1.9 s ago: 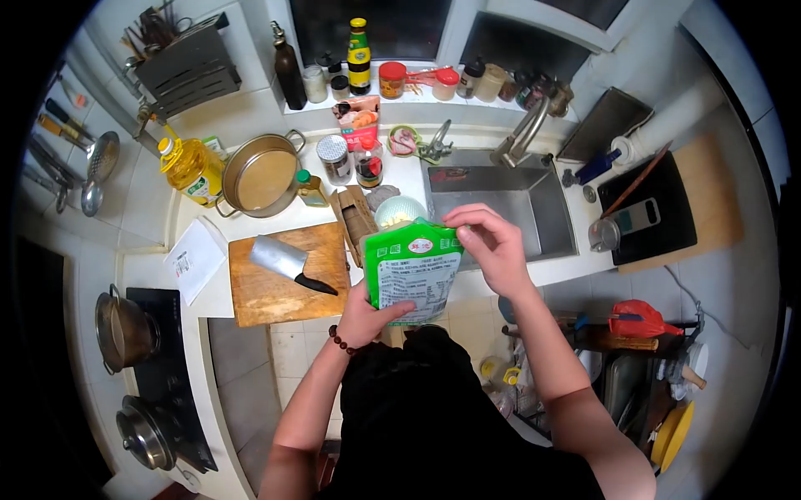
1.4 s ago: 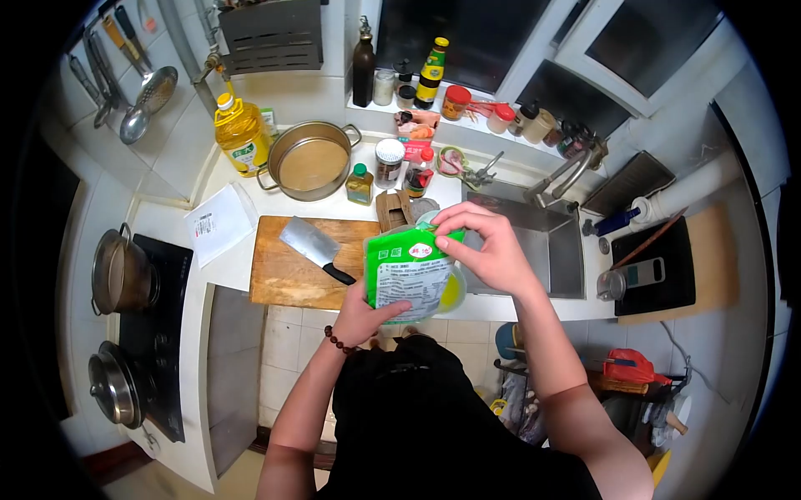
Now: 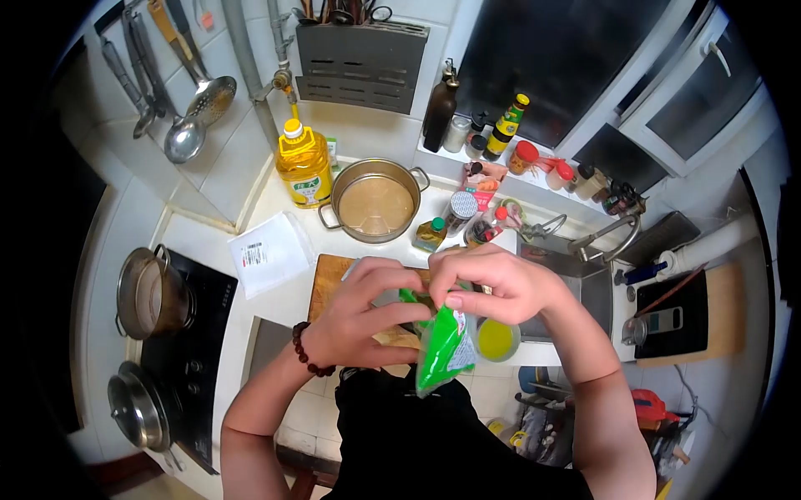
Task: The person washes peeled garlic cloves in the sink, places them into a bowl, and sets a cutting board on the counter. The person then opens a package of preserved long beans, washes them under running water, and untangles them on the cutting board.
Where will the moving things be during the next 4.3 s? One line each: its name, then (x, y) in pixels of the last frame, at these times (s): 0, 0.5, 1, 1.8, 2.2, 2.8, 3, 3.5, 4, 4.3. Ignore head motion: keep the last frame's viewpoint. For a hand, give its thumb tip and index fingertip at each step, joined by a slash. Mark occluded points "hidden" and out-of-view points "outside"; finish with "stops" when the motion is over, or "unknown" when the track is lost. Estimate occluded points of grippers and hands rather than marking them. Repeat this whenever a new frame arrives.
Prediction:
green plastic food package: (441, 340) (398, 338) (419, 331) (437, 326) (426, 312) (386, 283) (379, 279) (356, 307) (345, 310) (332, 309)
bunch of preserved long beans: hidden hidden (420, 321) (422, 317) (423, 316) (385, 282) hidden hidden hidden hidden
left hand: (421, 345)/(427, 314) (382, 325)/(373, 314) (389, 356)/(377, 341) (418, 318)/(406, 303) (393, 348)/(376, 329) (346, 266)/(395, 262) (346, 268)/(359, 268) (335, 282)/(330, 292) (348, 288)/(329, 296) (329, 281)/(314, 294)
right hand: (447, 306)/(442, 306) (412, 334)/(426, 306) (454, 343)/(475, 320) (442, 328)/(456, 316) (461, 340)/(486, 318) (420, 297)/(429, 287) (420, 274)/(418, 270) (392, 292)/(372, 294) (372, 294)/(349, 295) (376, 293)/(357, 293)

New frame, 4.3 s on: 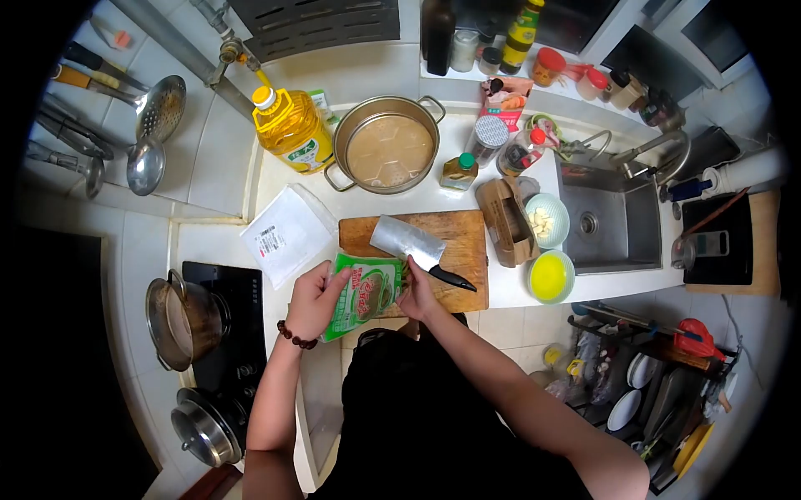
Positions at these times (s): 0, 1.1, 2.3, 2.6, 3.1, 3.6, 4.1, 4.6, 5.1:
green plastic food package: (363, 294) (326, 288) (511, 274) (494, 277) (512, 285) (596, 353) (567, 424) (562, 400) (562, 400)
left hand: (349, 271)/(335, 291) (284, 268)/(295, 272) (569, 268)/(555, 262) (575, 273)/(564, 261) (570, 299)/(560, 295) (615, 343)/(611, 338) (595, 409)/(595, 406) (581, 430)/(579, 428) (553, 407)/(550, 404)
right hand: (410, 257)/(388, 260) (397, 252)/(402, 251) (558, 288)/(547, 285) (565, 282)/(552, 282) (602, 291)/(596, 289) (644, 391)/(643, 389) (593, 447)/(591, 447) (568, 432)/(569, 430) (579, 410)/(577, 408)

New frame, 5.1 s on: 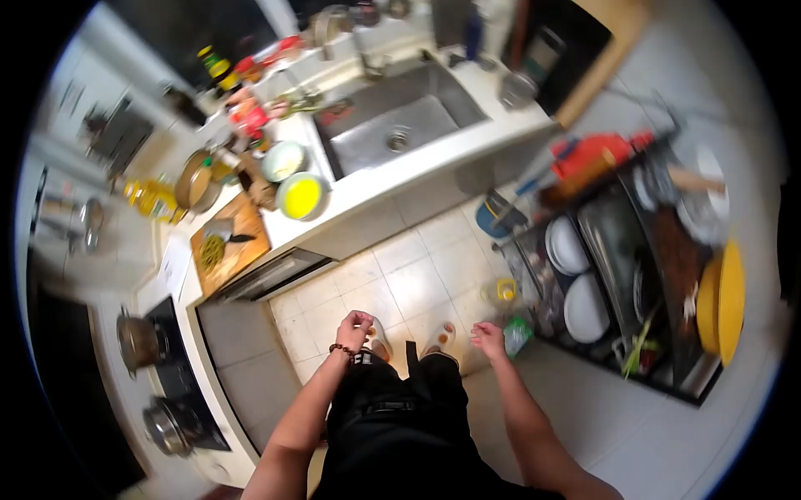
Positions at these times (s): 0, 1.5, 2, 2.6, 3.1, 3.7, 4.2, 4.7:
bunch of preserved long beans: (212, 251) (217, 244) (204, 245) (196, 225) (217, 245) (199, 217) (314, 174) (488, 202)
cleaver with black handle: (224, 231) (236, 218) (224, 209) stops
left hand: (369, 320)/(369, 319) (217, 258)/(206, 243) (205, 249)/(202, 247) (197, 229)/(199, 221) (222, 250)/(224, 251) (208, 220)/(210, 213) (316, 194)/(326, 178) (495, 228)/(500, 212)
right hand: (475, 328)/(473, 326) (241, 236)/(242, 220) (213, 224)/(217, 213) (201, 221)/(205, 213) (224, 238)/(230, 235) (200, 215)/(201, 211) (457, 169)/(463, 159) (682, 248)/(671, 250)

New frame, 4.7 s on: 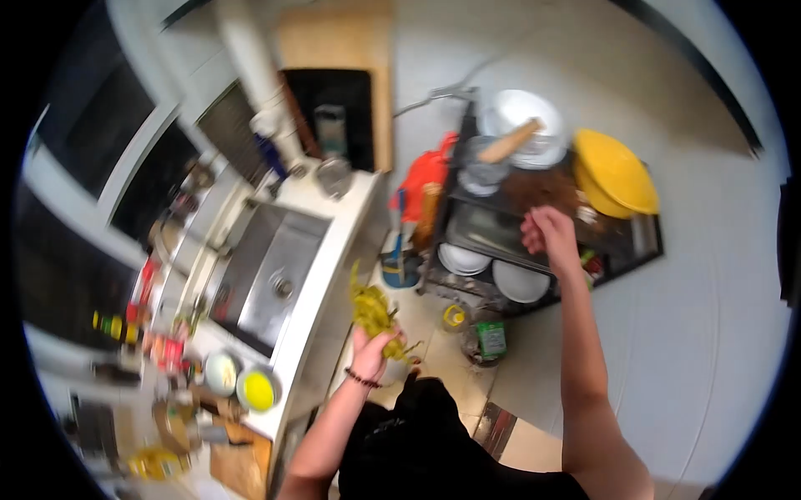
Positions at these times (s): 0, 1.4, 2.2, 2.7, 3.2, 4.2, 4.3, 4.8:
bunch of preserved long beans: (374, 316) (214, 332) (225, 298) (221, 296) (226, 288) (234, 303) (236, 301) (229, 298)
left hand: (393, 330)/(387, 315) (224, 328)/(222, 326) (232, 294)/(231, 303) (232, 296)/(223, 301) (224, 317)/(245, 311) (217, 309)/(226, 306) (223, 305)/(227, 298) (212, 300)/(228, 302)
right hand: (535, 211)/(528, 219) (243, 282)/(246, 272) (221, 266)/(212, 250) (213, 299)/(217, 292) (216, 280)/(219, 277) (222, 306)/(222, 305) (222, 303)/(222, 301) (211, 299)/(221, 297)

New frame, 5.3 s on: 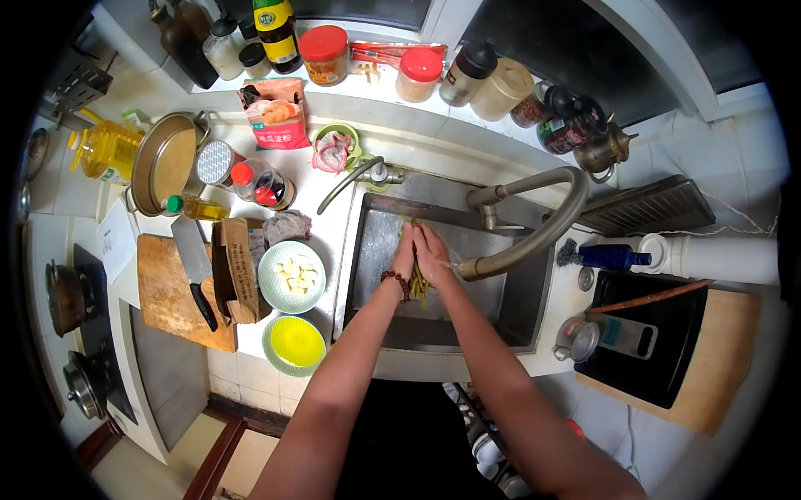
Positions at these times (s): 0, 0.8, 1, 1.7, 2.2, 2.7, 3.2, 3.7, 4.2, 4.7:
bunch of preserved long beans: (417, 269) (415, 239) (427, 245) (419, 263) (422, 258) (418, 245) (431, 252) (423, 249) (412, 246) (432, 253)
left hand: (407, 227)/(415, 233) (415, 226)/(409, 220) (434, 239)/(418, 224) (396, 239)/(415, 249) (412, 234)/(408, 251) (429, 225)/(423, 232) (420, 227)/(422, 235) (418, 240)/(414, 234) (419, 234)/(406, 236) (441, 231)/(432, 231)
right hand: (415, 230)/(418, 227) (431, 215)/(426, 208) (418, 218)/(420, 216) (401, 230)/(411, 240) (408, 217)/(415, 233) (429, 240)/(431, 228) (433, 231)/(434, 226) (438, 232)/(429, 235) (425, 238)/(421, 232) (443, 236)/(434, 232)

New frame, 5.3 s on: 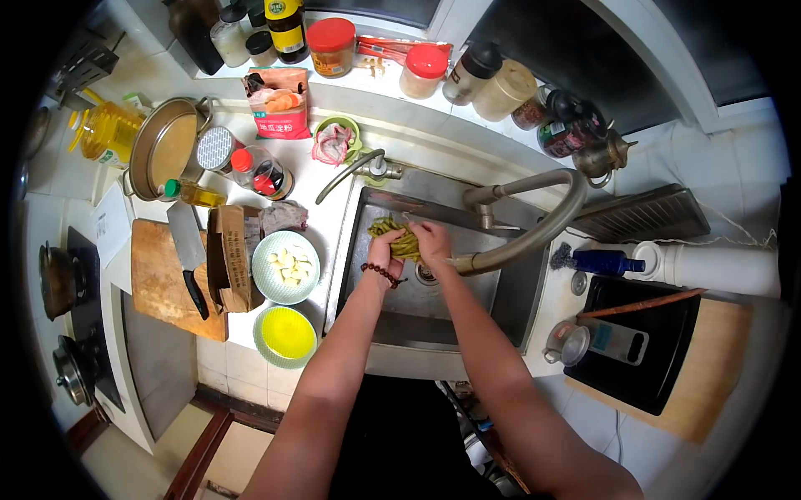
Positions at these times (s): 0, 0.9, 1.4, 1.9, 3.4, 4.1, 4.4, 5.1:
bunch of preserved long beans: (396, 239) (422, 264) (415, 265) (411, 267) (114, 279) (148, 273) (142, 274) (114, 280)
cleaver with black handle: (186, 247) (186, 247) (186, 247) (186, 247) (173, 247) stops
left hand: (402, 229)/(403, 224) (433, 268)/(425, 253) (433, 263)/(425, 249) (426, 262)/(417, 261) (118, 273)/(112, 266) (137, 281)/(136, 268) (133, 278)/(133, 273) (110, 281)/(112, 278)
right hand: (411, 219)/(415, 236) (514, 206)/(512, 202) (406, 308)/(417, 265) (428, 302)/(434, 287) (166, 307)/(172, 287) (161, 295)/(169, 279) (153, 276)/(154, 267) (120, 287)/(123, 284)

